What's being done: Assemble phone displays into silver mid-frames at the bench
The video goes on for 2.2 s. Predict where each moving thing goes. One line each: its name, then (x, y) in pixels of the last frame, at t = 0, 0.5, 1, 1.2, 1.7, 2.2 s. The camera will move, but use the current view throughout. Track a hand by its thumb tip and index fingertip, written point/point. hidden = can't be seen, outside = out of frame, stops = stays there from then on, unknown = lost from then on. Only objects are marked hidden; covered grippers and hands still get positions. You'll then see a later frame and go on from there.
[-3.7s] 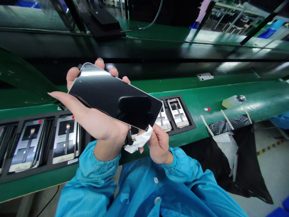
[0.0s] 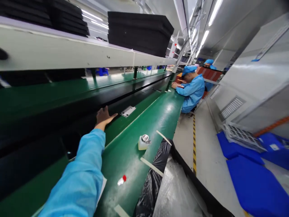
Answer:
silver phone mid-frame: (128, 112) (127, 110) outside outside hidden hidden
left hand: (117, 109)/(108, 107) (130, 111)/(121, 107) unknown

